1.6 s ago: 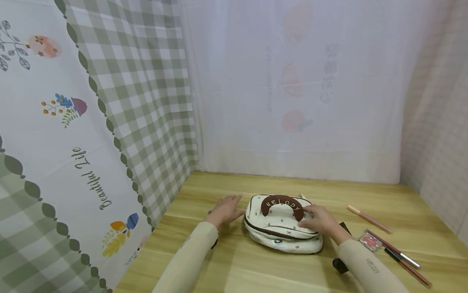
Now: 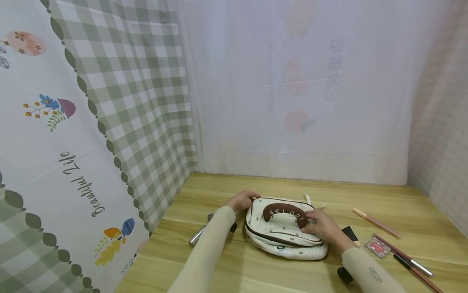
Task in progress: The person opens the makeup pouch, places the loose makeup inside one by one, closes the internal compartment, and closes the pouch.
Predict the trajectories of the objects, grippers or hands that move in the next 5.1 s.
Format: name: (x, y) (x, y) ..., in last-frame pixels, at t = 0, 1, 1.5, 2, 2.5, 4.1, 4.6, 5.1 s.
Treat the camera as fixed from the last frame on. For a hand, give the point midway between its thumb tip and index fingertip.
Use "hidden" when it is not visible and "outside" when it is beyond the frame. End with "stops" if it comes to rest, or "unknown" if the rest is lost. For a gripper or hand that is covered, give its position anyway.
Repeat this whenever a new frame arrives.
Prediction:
left hand: (259, 203) (262, 204) (261, 202) (260, 201) (273, 214) (270, 220) stops

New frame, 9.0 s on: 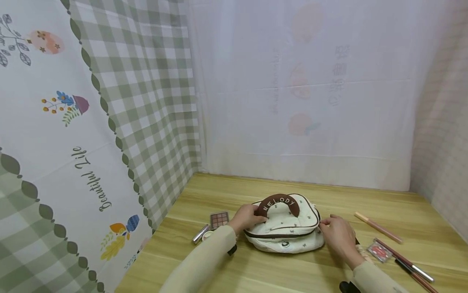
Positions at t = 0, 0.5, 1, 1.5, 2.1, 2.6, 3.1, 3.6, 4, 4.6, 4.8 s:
left hand: (270, 221) (270, 222) (271, 221) (272, 220) (271, 214) (279, 242) (278, 244) (277, 240) (278, 238) (269, 234) (261, 229)
right hand: (327, 226) (333, 236) (328, 251) (296, 251) (288, 240) (293, 242) stops

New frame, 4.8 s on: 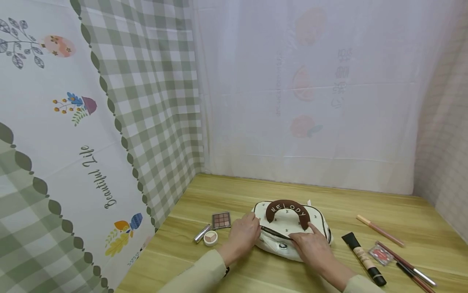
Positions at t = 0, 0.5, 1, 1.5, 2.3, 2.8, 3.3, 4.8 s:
white makeup pouch with brown handle: (290, 230) (292, 231) (293, 231) (291, 231) (290, 231) (292, 231) (289, 240) (292, 240)
left hand: (262, 229) (249, 212) (253, 212) (250, 214) (251, 214) (257, 208) (267, 212) (277, 227)
right hand: (296, 243) (300, 247) (301, 247) (295, 246) (278, 244) (274, 246) (273, 260) (313, 227)

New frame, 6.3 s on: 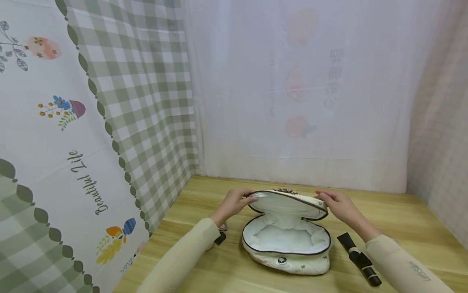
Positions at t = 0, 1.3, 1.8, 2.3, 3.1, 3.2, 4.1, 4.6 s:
left hand: (263, 201) (259, 186) (259, 185) (259, 185) (258, 184) (257, 184) (258, 187) (260, 198)

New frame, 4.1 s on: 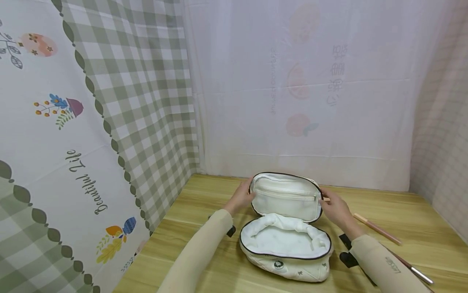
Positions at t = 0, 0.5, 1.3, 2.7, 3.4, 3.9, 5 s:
left hand: (259, 185) (262, 197) (261, 204) (257, 209) (256, 212) (256, 218) (253, 220)
right hand: (326, 195) (325, 200) (324, 207) (322, 211) (323, 212) (320, 218) (318, 243)

